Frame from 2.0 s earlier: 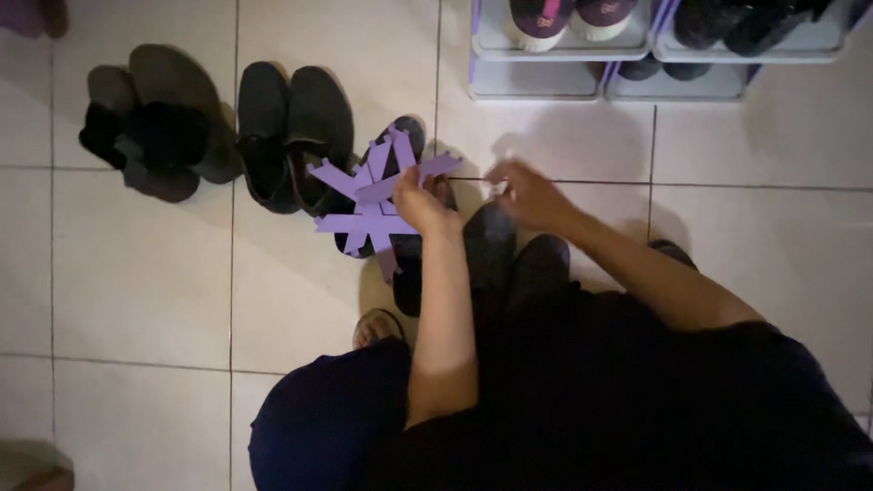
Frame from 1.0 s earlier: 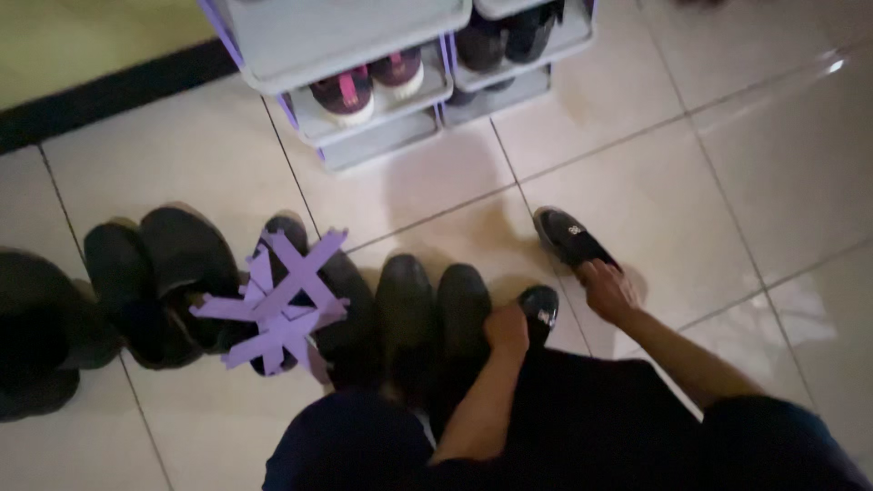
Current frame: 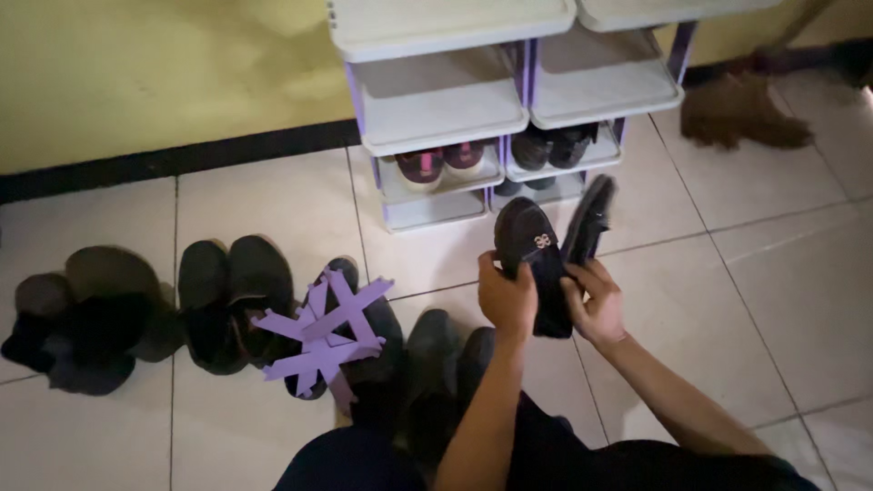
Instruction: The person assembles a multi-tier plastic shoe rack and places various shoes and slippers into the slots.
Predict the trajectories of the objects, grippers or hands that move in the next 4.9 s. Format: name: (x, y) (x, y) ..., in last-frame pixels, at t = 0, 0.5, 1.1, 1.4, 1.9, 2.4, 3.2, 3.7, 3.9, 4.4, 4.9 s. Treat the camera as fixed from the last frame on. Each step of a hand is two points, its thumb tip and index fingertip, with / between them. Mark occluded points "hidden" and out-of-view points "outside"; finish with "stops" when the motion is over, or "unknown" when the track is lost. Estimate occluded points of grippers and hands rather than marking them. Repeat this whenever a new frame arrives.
black flat shoe with emblem: (587, 222) (499, 166) (467, 97) (455, 72) (442, 81) stops
black flat shoe with emblem: (532, 262) (443, 188) (397, 81) (397, 88) (385, 89) stops
pair of black sneakers: (551, 146) (551, 146) (551, 146) (551, 146) (551, 146) (555, 152) (644, 149) (608, 66) (597, 96) stops
left hand: (523, 262)/(500, 254) (422, 209)/(390, 204) (388, 214)/(372, 215) (391, 219)/(375, 219) (423, 224)/(407, 222) (436, 227)/(418, 226) (453, 225)/(435, 222) (456, 229)/(437, 226) (458, 234)/(439, 232) (436, 261)/(417, 261) (420, 274)/(397, 277)
right hand: (566, 275)/(568, 264) (502, 198)/(518, 201) (447, 46)/(456, 19) (476, 72)/(483, 41) (488, 134)/(493, 120) (548, 164)/(560, 131) (650, 229)/(676, 205) (588, 88)/(615, 55) (618, 116)/(648, 93) (512, 199)/(519, 180) (538, 169)/(540, 159)

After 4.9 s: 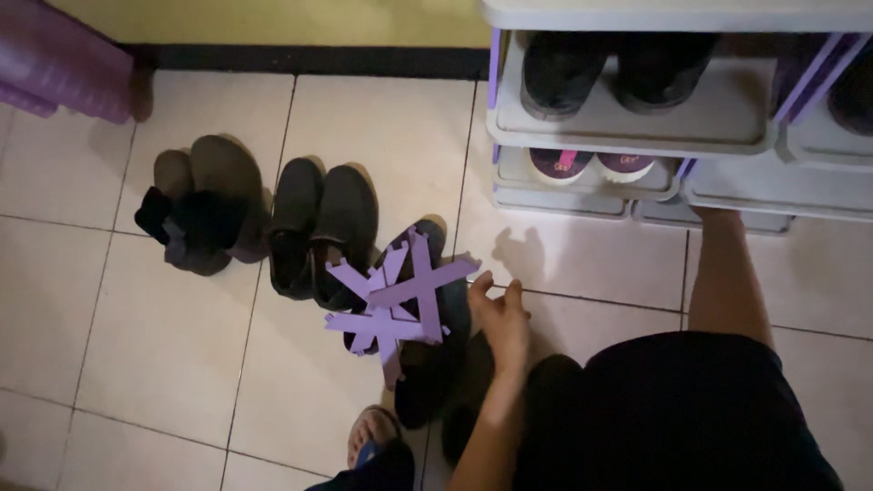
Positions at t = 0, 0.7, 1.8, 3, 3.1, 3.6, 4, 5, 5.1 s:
pair of dark grey slippers: hidden (688, 202) (804, 363) (823, 326) (821, 299) (771, 209) (757, 196) (764, 218) (764, 218)
left hand: (516, 283)/(488, 274) (484, 290)/(455, 281) (564, 325)/(538, 309) (584, 334)/(555, 309) (587, 332)/(559, 309) (552, 313)/(524, 295) (542, 306)/(514, 292) (639, 352)/(643, 322) (647, 371)/(643, 324)
right hand: (724, 164)/(734, 149) (727, 161)/(741, 144) (782, 342)/(777, 329) (838, 324)/(851, 312) (826, 291)/(846, 279) (782, 152)/(824, 120) (767, 129)/(794, 96) (610, 290)/(563, 263) (598, 287)/(546, 280)

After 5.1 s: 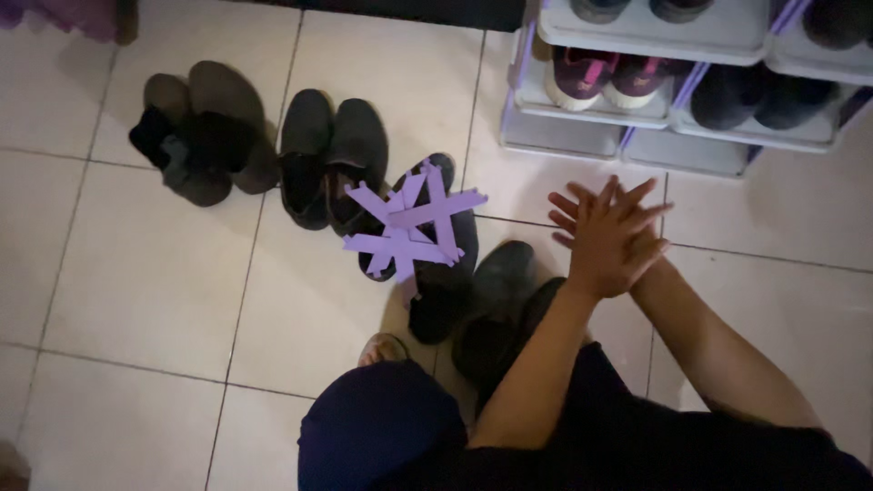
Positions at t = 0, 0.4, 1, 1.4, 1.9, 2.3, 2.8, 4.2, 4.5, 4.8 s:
pair of black leather shoes: (507, 316) (507, 316) (507, 316) (507, 316) (564, 314) (631, 280) (621, 273) (621, 273) (621, 273) (626, 264)
left hand: (667, 247)/(666, 206) (567, 189)/(589, 177) (531, 197)/(519, 190) (520, 199)/(510, 193) (487, 197)/(473, 190) (557, 231)/(548, 224) (574, 242)/(563, 234) (572, 222)/(571, 214) (560, 223)/(555, 217) (543, 231)/(536, 226)
right hand: (623, 183)/(570, 183) (602, 240)/(618, 195) outside (657, 482)/(611, 443) (554, 342)/(557, 337) (660, 311)/(647, 292) (584, 370)/(595, 357) outside (674, 320)/(680, 337) (623, 298)/(640, 294)

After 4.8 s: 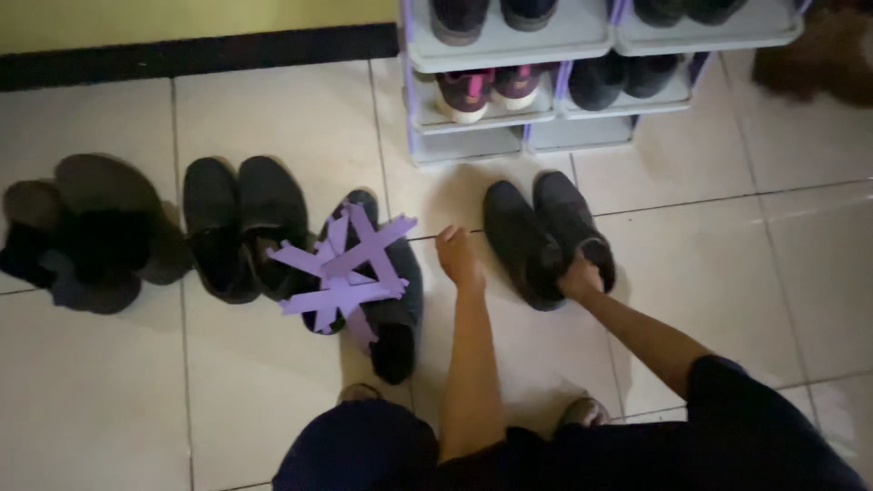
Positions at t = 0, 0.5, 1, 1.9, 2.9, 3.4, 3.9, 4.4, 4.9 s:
pair of black leather shoes: (548, 240) (564, 267) (542, 259) (610, 181) (588, 152) (593, 141) (592, 124) stops
purple plastic cross braces: (344, 271) (344, 271) (344, 271) (344, 271) (344, 271) (344, 271) (344, 271) (355, 258) (327, 263)
left hand: (464, 234)/(458, 231) (500, 232)/(489, 231) (510, 218)/(499, 226) (498, 235)/(473, 235) (482, 246)/(455, 247) (472, 246)/(445, 247) (392, 262)/(373, 267) (352, 289)/(333, 300) (312, 310)/(291, 313)
right hand: (556, 272)/(569, 264) (578, 293)/(563, 287) (556, 269)/(534, 269) (628, 186)/(638, 176) (583, 144)/(615, 144) (586, 134)/(607, 120) (429, 214)/(440, 183) (400, 252)/(399, 230) (363, 291)/(357, 260)

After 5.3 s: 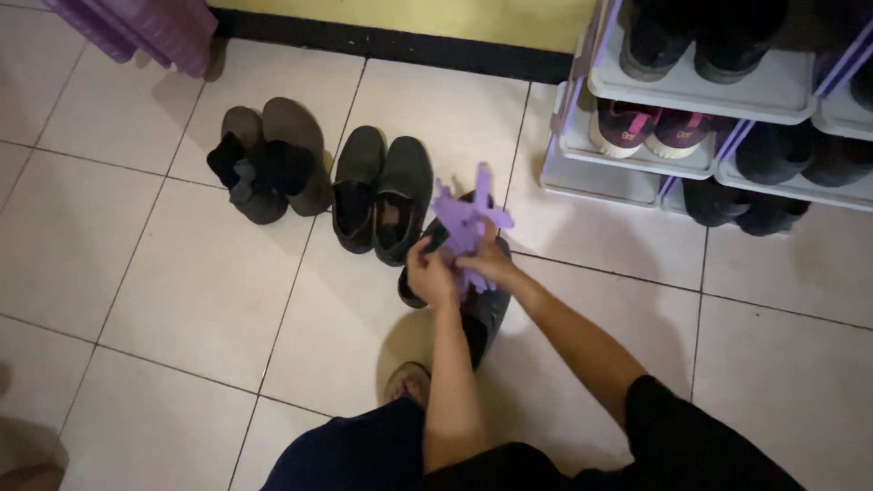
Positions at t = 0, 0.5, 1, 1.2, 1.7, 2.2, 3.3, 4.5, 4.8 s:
purple plastic cross braces: (468, 228) (596, 272) (664, 271) (661, 283) (628, 266) (736, 245) outside hidden hidden
black pointed dress shoe: (436, 250) (436, 250) (436, 250) (436, 250) (436, 250) (436, 250) (436, 250) (518, 267) (563, 268)
black pointed dress shoe: (484, 308) (484, 308) (484, 308) (484, 308) (484, 308) (484, 308) (484, 308) (563, 296) (618, 279)
left hand: (433, 252)/(427, 239) (569, 273)/(584, 255) (628, 280)/(635, 266) (626, 284)/(635, 270) (619, 276)/(617, 260) (596, 223)/(646, 195) (554, 215)/(562, 208) (532, 288)/(523, 286) (570, 292)/(568, 297)
right hand: (459, 261)/(482, 222) (575, 319)/(583, 252) (650, 293)/(648, 283) (693, 281)/(687, 263) (654, 301)/(669, 268) (743, 278)/(732, 230) outside (570, 292)/(575, 277) (611, 294)/(617, 285)

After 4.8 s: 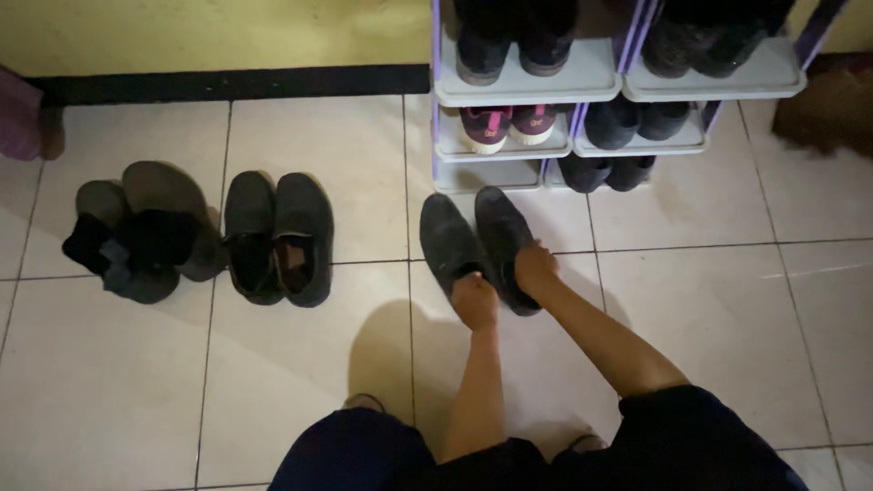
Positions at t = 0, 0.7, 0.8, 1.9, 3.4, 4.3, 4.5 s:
black pointed dress shoe: (454, 251) (470, 261) (467, 262) (554, 306) (471, 153) stops
black pointed dress shoe: (509, 248) (512, 247) (509, 248) (578, 288) (523, 153) stops
pair of grey slip-on shoes: (278, 239) (278, 239) (278, 239) (278, 239) (278, 239) (259, 213) (276, 220)
left hand: (472, 271)/(471, 276) (468, 311)/(450, 298) (468, 309)/(449, 295) (407, 247)/(405, 242) (374, 233)/(361, 232) (307, 224)/(287, 220) (316, 216)/(298, 212)
right hand: (507, 263)/(512, 253) (501, 294)/(504, 273) (492, 295)/(496, 275) (597, 324)/(592, 310) (483, 133)/(501, 107) (315, 230)/(282, 228) (335, 221)/(310, 215)

